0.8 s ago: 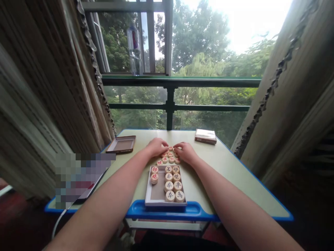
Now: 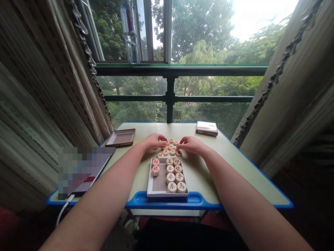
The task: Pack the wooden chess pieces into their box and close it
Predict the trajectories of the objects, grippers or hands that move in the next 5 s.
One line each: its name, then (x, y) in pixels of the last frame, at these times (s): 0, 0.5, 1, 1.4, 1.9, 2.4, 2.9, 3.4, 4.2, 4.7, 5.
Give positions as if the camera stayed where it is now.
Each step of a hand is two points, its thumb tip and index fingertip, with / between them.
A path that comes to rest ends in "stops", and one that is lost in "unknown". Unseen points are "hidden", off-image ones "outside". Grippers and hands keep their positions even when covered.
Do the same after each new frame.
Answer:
round wooden chess piece with red character: hidden hidden hidden hidden hidden (169, 141) (170, 137) (172, 136) (156, 161) (153, 167) (153, 168)
left hand: (168, 144)/(168, 142) (165, 145)/(165, 142) (162, 147)/(163, 143) (163, 148)/(163, 143) (165, 144)/(166, 139) (170, 142)/(168, 142) (172, 136)/(171, 136) (176, 140)/(174, 136) (150, 176)/(153, 164) (150, 186)/(153, 172) (150, 187)/(153, 173)
right hand: (176, 146)/(179, 146) (172, 146)/(172, 145) (174, 151)/(173, 149) (172, 150)/(172, 146) (170, 144)/(168, 142) (171, 143)/(169, 142) (171, 139)/(171, 136) (175, 138)/(174, 137) (156, 173)/(158, 168) (148, 183)/(152, 174) (149, 181)/(153, 174)

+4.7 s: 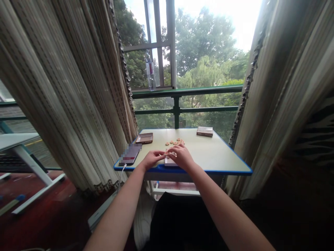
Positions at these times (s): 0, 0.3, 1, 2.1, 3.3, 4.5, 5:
left hand: (167, 157)/(167, 153) (167, 157)/(168, 154) (165, 157)/(167, 158) (161, 157)/(166, 156) (176, 137)/(179, 136) (177, 140)/(176, 139) (178, 139)/(176, 139)
right hand: (166, 155)/(167, 153) (166, 155)/(168, 154) (167, 160)/(169, 159) (167, 160)/(168, 158) (182, 139)/(181, 139) stops

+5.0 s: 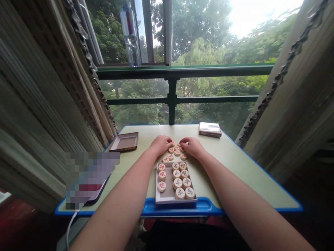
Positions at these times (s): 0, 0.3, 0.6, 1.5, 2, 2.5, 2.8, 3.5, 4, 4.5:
left hand: (175, 143)/(172, 143) (174, 143)/(172, 139) (175, 143)/(173, 141) (166, 143)/(171, 140) (172, 147)/(175, 145) (165, 145)/(164, 145) (148, 141)/(141, 147) (161, 154)/(162, 153) (162, 155)/(161, 155) (162, 154)/(161, 156)
right hand: (181, 143)/(179, 142) (180, 143)/(180, 143) (180, 143)/(181, 142) (181, 144)/(180, 143) (183, 148)/(181, 147) (180, 149)/(176, 148) (176, 149)/(174, 149) (174, 153)/(173, 151) (172, 155)/(171, 152) (170, 158)/(170, 154)

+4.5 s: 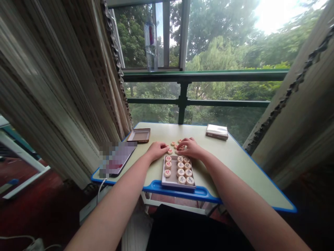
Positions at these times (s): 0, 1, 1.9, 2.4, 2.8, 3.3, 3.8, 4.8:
round wooden chess piece with red character: (176, 151) (171, 149) (166, 169) stops
left hand: (170, 148)/(168, 150) (172, 152)/(171, 147) (167, 174)/(166, 168) (166, 174)/(165, 168) (163, 170)/(166, 168) (164, 152)/(166, 148) (177, 139)/(180, 138) (179, 142)/(179, 141)
right hand: (176, 152)/(177, 149) (172, 154)/(172, 148) (169, 177)/(170, 169) (168, 177)/(168, 171) (169, 176)/(169, 171) (184, 140)/(183, 140) (188, 142)/(186, 141) (187, 145)/(189, 144)

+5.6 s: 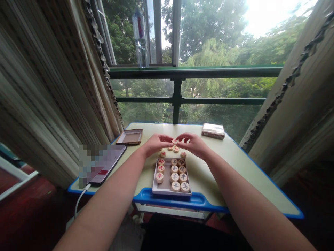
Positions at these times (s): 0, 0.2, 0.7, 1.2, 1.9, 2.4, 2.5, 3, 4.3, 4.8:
small stack of red-lettered wooden chess pieces: (175, 142) (174, 140) (166, 150) (162, 168) (160, 179) (157, 184) stops
left hand: (175, 145)/(175, 140) (174, 146)/(174, 140) (167, 156)/(166, 149) (161, 177)/(162, 164) (159, 191)/(160, 180) (158, 190)/(158, 181) (156, 190)/(158, 181) (154, 187)/(157, 180) (152, 163)/(156, 160) (172, 139)/(175, 138)
right hand: (176, 143)/(176, 141) (175, 143)/(175, 141) (167, 154)/(167, 150) (162, 173)/(164, 167) (161, 191)/(161, 182) (161, 191)/(159, 185) (161, 191)/(159, 187) (161, 193)/(158, 190) (175, 164)/(171, 163) (181, 140)/(179, 138)

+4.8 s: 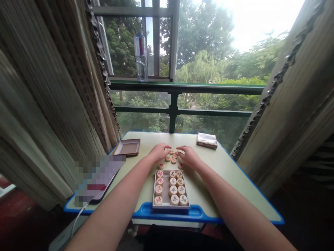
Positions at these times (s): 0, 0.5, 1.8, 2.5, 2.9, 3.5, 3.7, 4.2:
round wooden chess piece with red character: hidden hidden hidden (179, 156) (179, 157) (174, 158) (170, 158) (167, 162)
left hand: (170, 150)/(172, 149) (170, 154)/(169, 153) (163, 154)/(167, 151) (160, 158)/(161, 155) (161, 161)/(163, 156) (164, 155)/(165, 151) (169, 160)/(171, 157) (167, 167)/(167, 160)
right hand: (178, 152)/(176, 150) (177, 153)/(177, 151) (177, 156)/(174, 157) (177, 157)/(176, 155) (179, 156)/(176, 155) (172, 159)/(174, 158) (170, 160)/(171, 157) (167, 164)/(167, 160)

